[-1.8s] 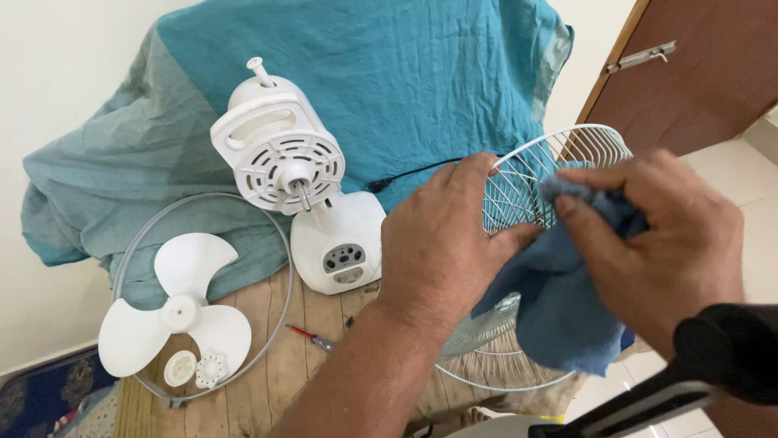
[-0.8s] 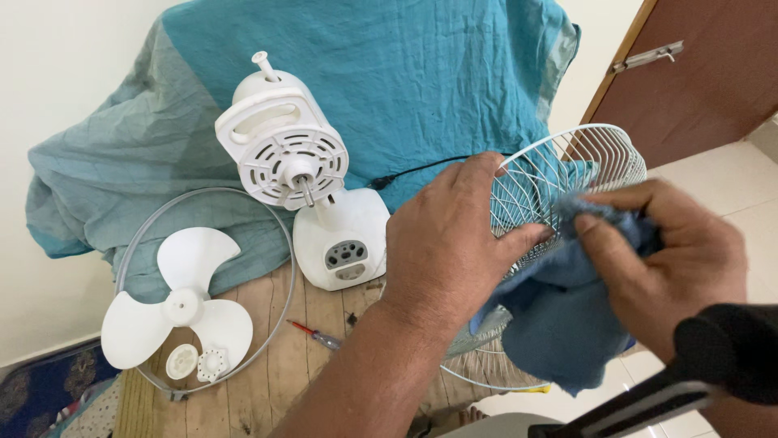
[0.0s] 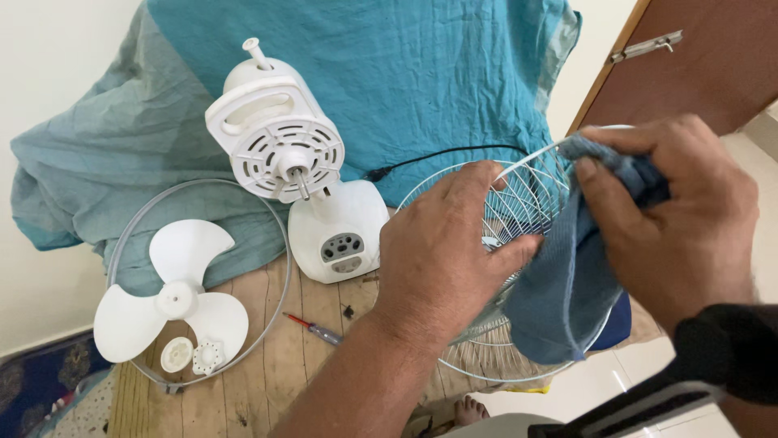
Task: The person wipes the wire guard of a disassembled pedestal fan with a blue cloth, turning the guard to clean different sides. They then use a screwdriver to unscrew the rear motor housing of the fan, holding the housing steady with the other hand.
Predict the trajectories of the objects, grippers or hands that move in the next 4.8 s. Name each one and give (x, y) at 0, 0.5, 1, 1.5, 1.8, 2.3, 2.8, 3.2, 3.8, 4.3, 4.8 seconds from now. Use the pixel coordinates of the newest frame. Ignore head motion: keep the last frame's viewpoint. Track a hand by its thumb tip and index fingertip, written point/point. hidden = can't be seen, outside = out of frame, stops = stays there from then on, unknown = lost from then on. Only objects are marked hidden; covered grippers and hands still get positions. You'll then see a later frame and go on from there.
white wire fan guard: (525, 262) (526, 253) (529, 245) (532, 246) (526, 255) (535, 247) (526, 246) (533, 237) (535, 243) (538, 241) (542, 247)
blue cleaning cloth: (571, 249) (578, 245) (582, 234) (602, 236) (604, 226) (537, 263) (580, 290) (543, 300) (557, 291) (552, 304) (575, 292)
left hand: (537, 249)/(493, 177) (539, 246)/(496, 174) (539, 254)/(496, 184) (530, 258)/(478, 195) (522, 257)/(457, 212) (507, 238)/(490, 167) (541, 253)/(500, 172) (529, 242)/(485, 171) (532, 247)/(488, 180) (533, 250)/(496, 181) (532, 262)/(494, 197)
right hand: (590, 173)/(601, 153) (585, 161)/(597, 137) (594, 148)/(604, 125) (645, 146)/(640, 132) (596, 125)/(593, 111) (509, 213)/(518, 185) (562, 213)/(565, 192) (547, 233)/(560, 217) (558, 213)/(581, 203) (553, 230)/(568, 211) (588, 225)/(606, 210)

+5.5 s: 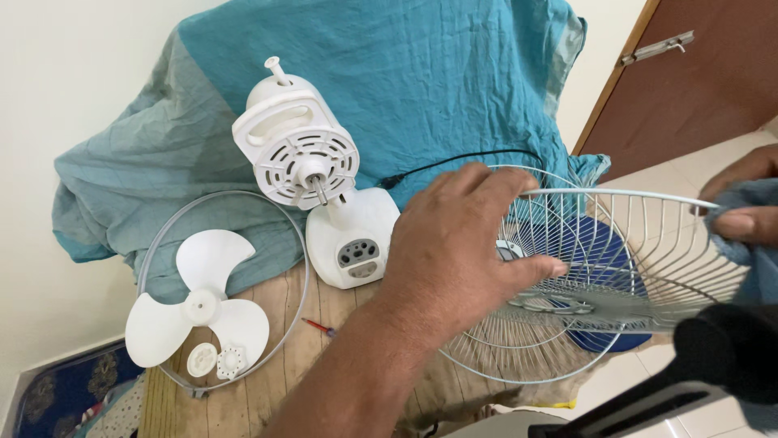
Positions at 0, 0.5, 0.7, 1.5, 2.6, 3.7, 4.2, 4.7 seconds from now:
white wire fan guard: (602, 274) (512, 276) (528, 308) (669, 355) (683, 348) (617, 284) (558, 228) (532, 245)
blue cleaning cloth: (754, 243) (580, 394) (581, 305) (568, 148) (541, 186) (609, 435) (760, 342) (773, 429)
left hand: (556, 278)/(520, 186) (497, 207)/(475, 187) (466, 234)/(441, 181) (484, 259)/(481, 150) (457, 215)/(464, 172) (383, 253)/(394, 236) (400, 271)/(398, 260) (400, 287)/(398, 274)
right hand: (673, 201)/(660, 190) (520, 307)/(500, 289) (576, 229)/(564, 209) (577, 86)/(603, 61) (530, 201)/(515, 168) (624, 413)/(575, 402) outside (749, 296)/(707, 310)

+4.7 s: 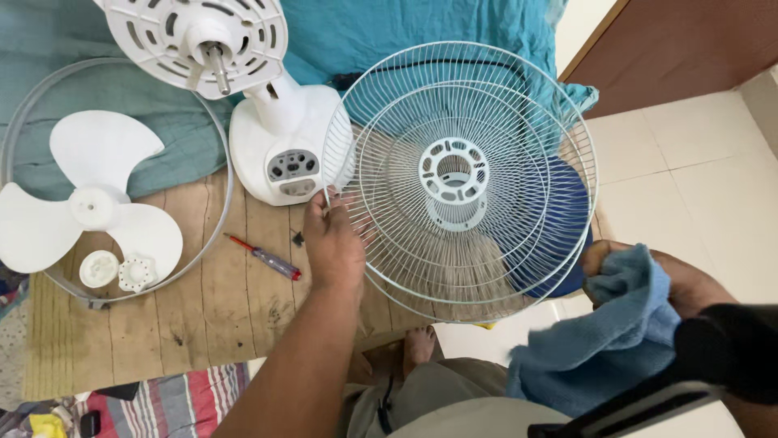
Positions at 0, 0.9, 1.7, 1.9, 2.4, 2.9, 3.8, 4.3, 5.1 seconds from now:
white wire fan guard: (457, 176) (478, 193) (469, 200) (472, 200) (474, 198) (478, 193) (470, 199) stops
blue cleaning cloth: (602, 335) (618, 326) (612, 320) (629, 309) (521, 241) (523, 269) (269, 296) (250, 276) (222, 246)
red screwdriver with clear handle: (264, 255) (264, 255) (264, 255) (264, 255) (264, 255) (264, 255) (264, 255) (264, 255) (281, 249)
left hand: (337, 200)/(338, 187) (356, 223)/(348, 201) (372, 243)/(337, 203) (376, 261)/(343, 218) (383, 267)/(336, 218) (383, 268)/(339, 217) (244, 261)/(247, 258) (284, 297)/(288, 282) (254, 291)/(226, 248)
right hand: (623, 240)/(590, 248) (586, 271)/(599, 286) (572, 259)/(572, 271) (573, 254)/(594, 270) (485, 195)/(492, 144) (490, 231)/(463, 204) (224, 281)/(223, 255) outside (344, 278)/(331, 268)

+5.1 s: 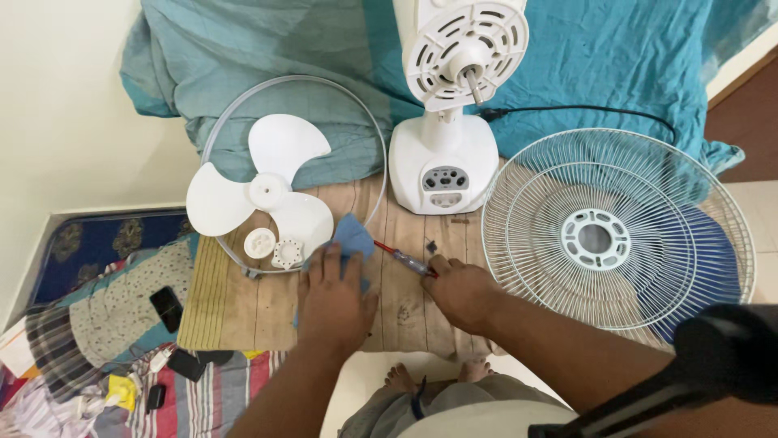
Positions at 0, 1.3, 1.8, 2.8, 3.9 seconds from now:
blue cleaning cloth: (346, 249) (331, 275) stops
red screwdriver with clear handle: (406, 260) (584, 11) (533, 45) (573, 133) (462, 106)
white fan body with motor housing: (450, 100) (450, 100) (453, 96) (427, 175) (422, 131)
left hand: (374, 293)/(356, 251) (371, 6)/(387, 40) (401, 7)/(430, 42) (435, 64)/(400, 22) outside/(422, 12)
right hand: (449, 299)/(435, 288) (577, 68)/(559, 67) (527, 6)/(504, 27) (575, 212)/(550, 195) (478, 141)/(476, 108)

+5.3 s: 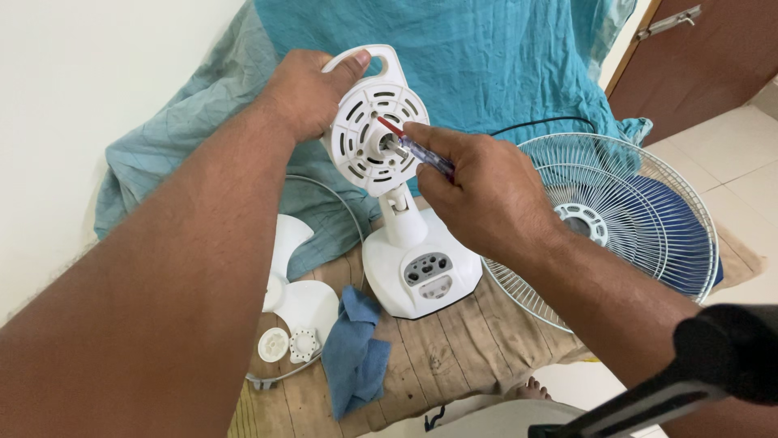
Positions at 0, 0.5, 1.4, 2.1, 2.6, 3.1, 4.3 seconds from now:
left hand: (365, 57)/(359, 92) (364, 55)/(359, 91) (369, 58)/(362, 93) (379, 130)/(366, 86) (378, 122)/(367, 84) stops
right hand: (420, 169)/(413, 127) (423, 166)/(413, 127) (426, 147)/(418, 130) (439, 161)/(425, 143) (424, 159)/(414, 145) (425, 160)/(421, 146) (421, 176)/(419, 149)

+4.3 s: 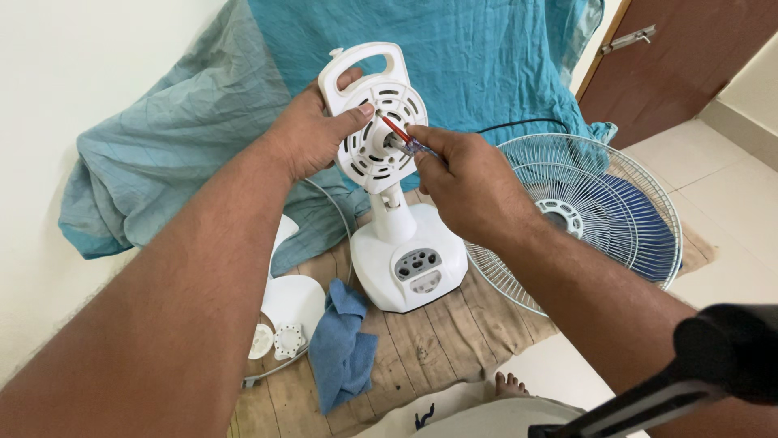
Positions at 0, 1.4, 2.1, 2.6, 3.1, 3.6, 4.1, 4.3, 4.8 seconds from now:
red screwdriver with clear handle: (408, 140) (415, 130) (402, 130) (401, 126) (400, 124) (420, 130) (412, 124) (417, 124) (408, 128)
right hand: (417, 156)/(413, 133) (419, 142)/(433, 147) (415, 141)/(400, 140) (409, 141)/(400, 130) (412, 138)/(423, 113) (442, 120)/(434, 117) (431, 130)/(441, 132) (432, 133)/(443, 126) (423, 134)/(426, 158)

